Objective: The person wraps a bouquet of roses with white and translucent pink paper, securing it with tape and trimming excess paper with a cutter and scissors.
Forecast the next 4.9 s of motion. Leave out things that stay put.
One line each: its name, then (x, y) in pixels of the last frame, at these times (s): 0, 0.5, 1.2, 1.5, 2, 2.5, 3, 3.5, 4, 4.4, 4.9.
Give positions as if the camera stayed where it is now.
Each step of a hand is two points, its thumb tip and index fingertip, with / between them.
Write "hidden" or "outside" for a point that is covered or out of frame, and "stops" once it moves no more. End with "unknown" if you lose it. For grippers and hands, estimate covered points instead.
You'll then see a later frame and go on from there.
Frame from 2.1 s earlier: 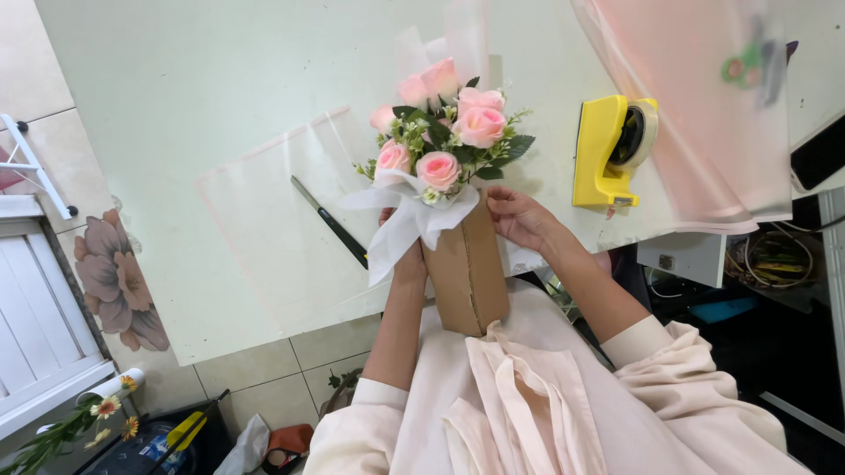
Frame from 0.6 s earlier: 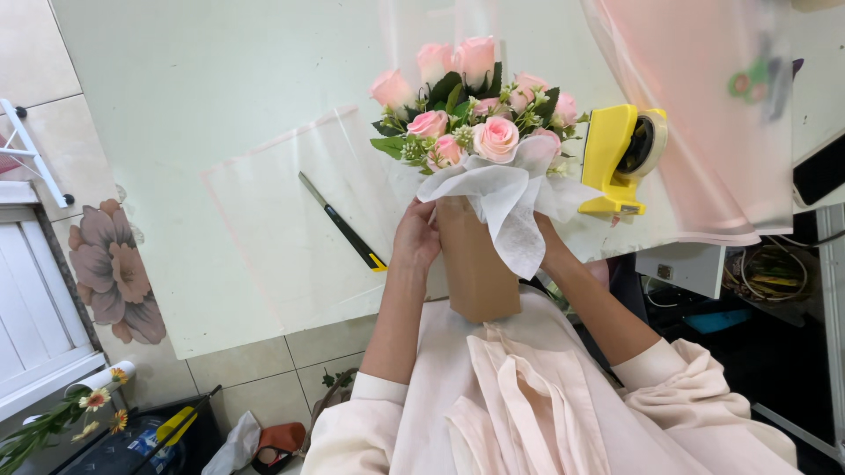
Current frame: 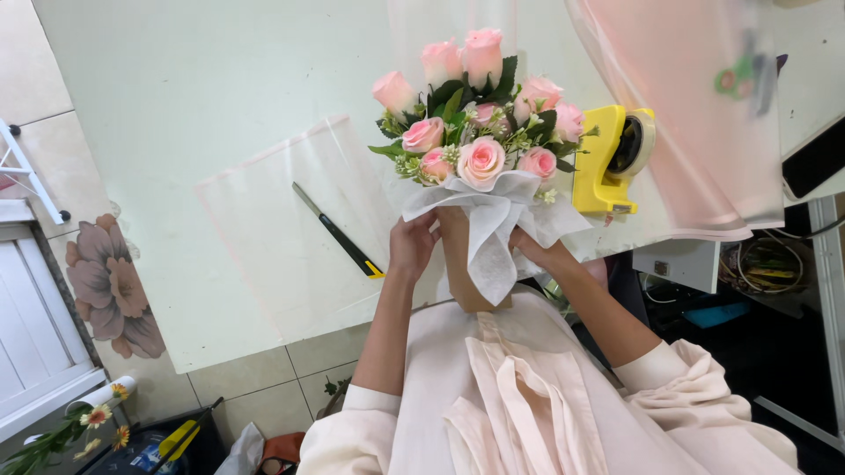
pink rose bouquet with cardboard base: (478, 169) (459, 181) (450, 183) (446, 184) (420, 176) (436, 178) (453, 184) (451, 179) (448, 177) (430, 182) (415, 167)
left hand: (420, 215)/(413, 209) (431, 231)/(430, 218) (430, 233)/(438, 218) (421, 229)/(441, 219) (429, 210)/(466, 201) (432, 204)/(479, 200) (419, 221)/(453, 214) (424, 223)/(453, 218) (418, 230)/(438, 226) (406, 225)/(422, 229) (410, 213)/(423, 200)
right hand: (503, 208)/(530, 175) (626, 209)/(657, 194) (630, 196)/(624, 201) (655, 198)/(647, 204) (610, 232)/(615, 230) (558, 247)/(559, 245) (489, 225)/(498, 232) (484, 217)/(504, 222) (501, 212)/(503, 208) (467, 205)/(498, 215) (505, 213)/(488, 195)

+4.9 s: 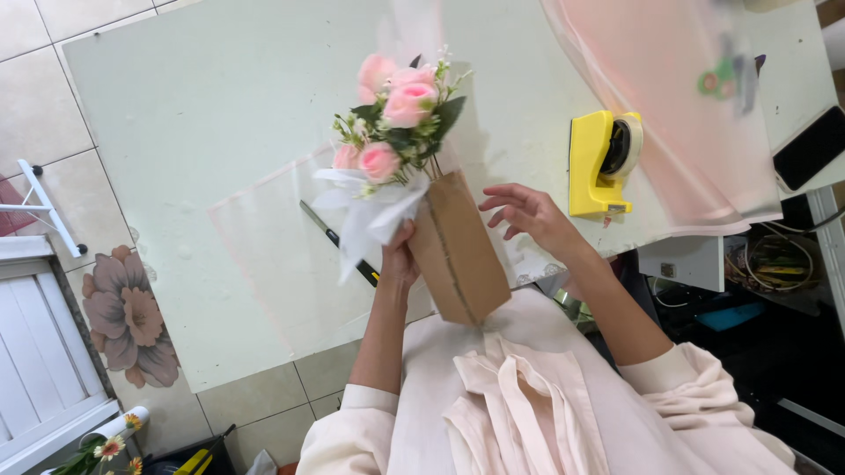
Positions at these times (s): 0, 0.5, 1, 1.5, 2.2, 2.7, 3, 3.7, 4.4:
pink rose bouquet with cardboard base: (416, 178) (474, 177) (498, 226) (495, 182) (484, 137) stops
black and yellow cutter: (335, 241) (335, 241) (335, 241) (335, 241) (339, 245) (339, 239) (281, 253) (266, 267) (266, 267)
small translucent pink wrapping sheet: (306, 247) (306, 247) (306, 247) (306, 247) (306, 247) (316, 247) (354, 231) (366, 193) (372, 236)
left hand: (413, 222)/(425, 210) (418, 236)/(429, 212) (378, 170)/(424, 144) (340, 159)/(349, 155) (366, 265)/(338, 259) (357, 272)/(348, 259) (308, 284)/(292, 272) (373, 227)/(374, 213) (331, 288)/(336, 280)
right hand: (503, 213)/(486, 199) (490, 259)/(496, 219) (532, 269)/(525, 237) (511, 238)/(517, 205) (461, 255)/(466, 253) (396, 259)/(403, 261) (422, 242)/(436, 240) (392, 282)/(370, 267) (443, 224)/(457, 228)

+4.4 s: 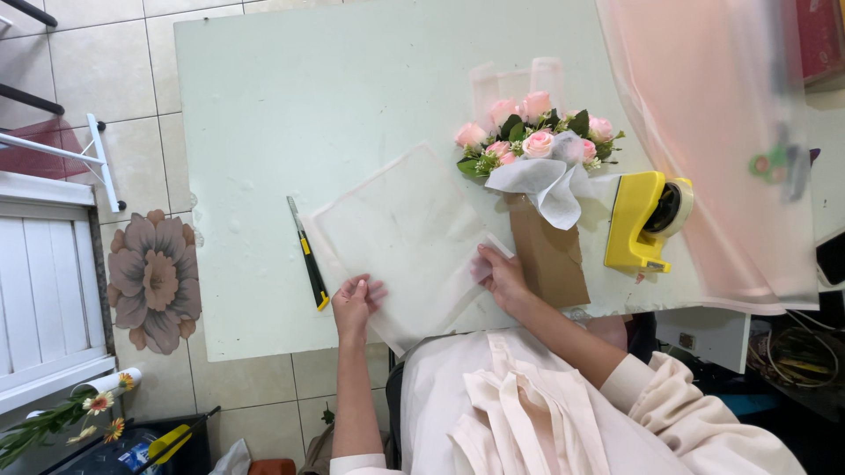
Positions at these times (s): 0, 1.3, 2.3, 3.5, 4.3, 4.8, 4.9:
small translucent pink wrapping sheet: (412, 248) (431, 232) (424, 227) (417, 226) (424, 228) stops
left hand: (364, 289)/(369, 283) (416, 273)/(419, 242) (437, 253)/(415, 229) (439, 256)/(409, 206) (450, 272)/(429, 232) stops
right hand: (481, 251)/(492, 257) (455, 286)/(456, 259) (480, 279)/(457, 248) (457, 282)/(457, 268) (465, 297)/(461, 271) (663, 268)/(669, 265) (656, 265)/(657, 265)

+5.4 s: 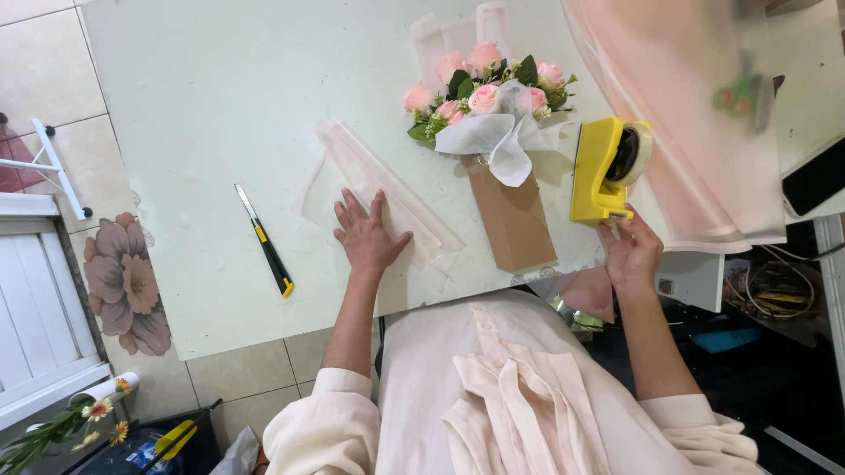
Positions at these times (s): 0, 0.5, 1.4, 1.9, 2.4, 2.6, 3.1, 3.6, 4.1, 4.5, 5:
pink rose bouquet with cardboard base: (494, 135) (494, 135) (494, 135) (494, 135) (494, 135) (494, 135) (494, 135) (494, 135) (494, 135) (494, 130) (441, 141)
small translucent pink wrapping sheet: (374, 195) (370, 195) (370, 193) (369, 194) (368, 193) (368, 191) (367, 191) (367, 191) (568, 126) (650, 144) (614, 136)
left hand: (411, 244)/(382, 202) (407, 244)/(379, 203) (416, 247)/(380, 200) (416, 248)/(380, 201) (415, 247)/(380, 200) (415, 247)/(379, 201) (414, 247)/(379, 200) (415, 245)/(369, 193) (421, 203)/(406, 190) (531, 197)/(472, 192) (463, 218)/(415, 200)
right hand: (624, 225)/(625, 212) (605, 234)/(612, 231) (439, 262)/(444, 239) (434, 256)/(443, 240) (431, 255)/(444, 240) (431, 253)/(444, 242) (434, 255)/(444, 232) (432, 259)/(433, 247) (538, 250)/(538, 232) (549, 239)/(565, 205) (517, 246)/(527, 217)

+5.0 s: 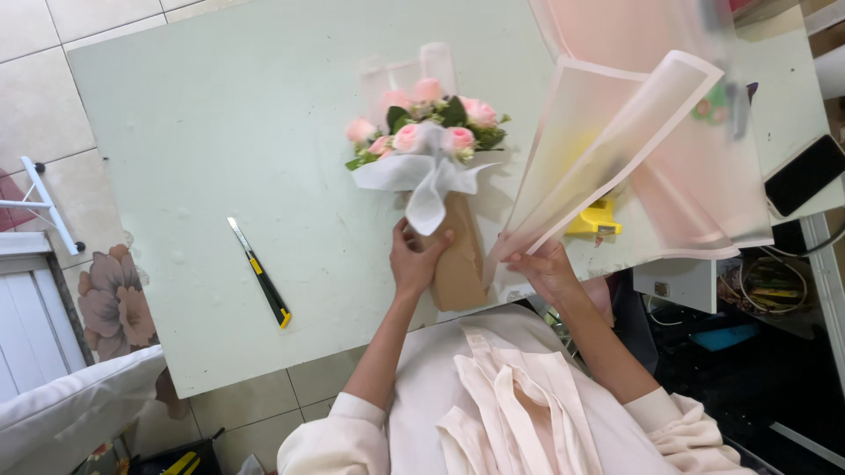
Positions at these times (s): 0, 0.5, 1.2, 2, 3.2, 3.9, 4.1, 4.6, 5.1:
pink rose bouquet with cardboard base: (429, 172) (416, 174) (414, 170) (414, 190) (405, 178) (411, 180) (413, 180) (412, 179) (423, 176)
small translucent pink wrapping sheet: (597, 156) (506, 164) (505, 157) (497, 140) (493, 137) (494, 136) (494, 135) (491, 135) (488, 131)
left hand: (456, 244)/(407, 227) (444, 255)/(420, 236) (450, 247)/(403, 232) (460, 268)/(411, 249) (472, 253)/(403, 235) stops
right hand: (510, 266)/(518, 237) (472, 245)/(479, 234) (485, 222)/(497, 218) (478, 218)/(482, 203) (483, 218)/(489, 209) (491, 235)/(487, 219) (484, 230)/(479, 219) (477, 231)/(477, 227) (472, 229)/(471, 224)

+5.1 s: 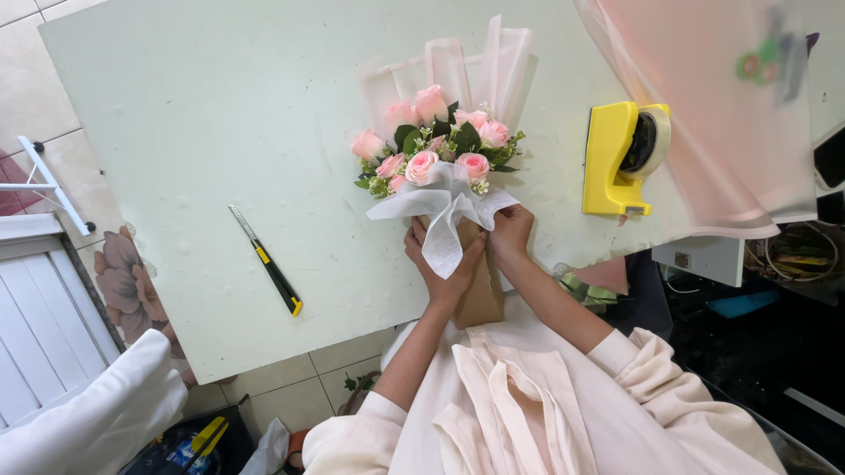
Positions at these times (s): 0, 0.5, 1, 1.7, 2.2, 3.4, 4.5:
small translucent pink wrapping sheet: (504, 103) (513, 107) (519, 114) (524, 114) (527, 113) (525, 113) (532, 117)
left hand: (486, 246)/(418, 226) (489, 245)/(418, 224) (478, 251)/(411, 223) (469, 235)/(415, 212) (469, 234)/(417, 212) (468, 219)/(437, 206) (456, 205)/(437, 199)
right hand: (487, 212)/(486, 207) (486, 215)/(488, 210) (482, 218)/(484, 218) (479, 223)/(477, 221) (476, 222)/(479, 220) (470, 215)/(477, 209) (481, 214)/(479, 218)

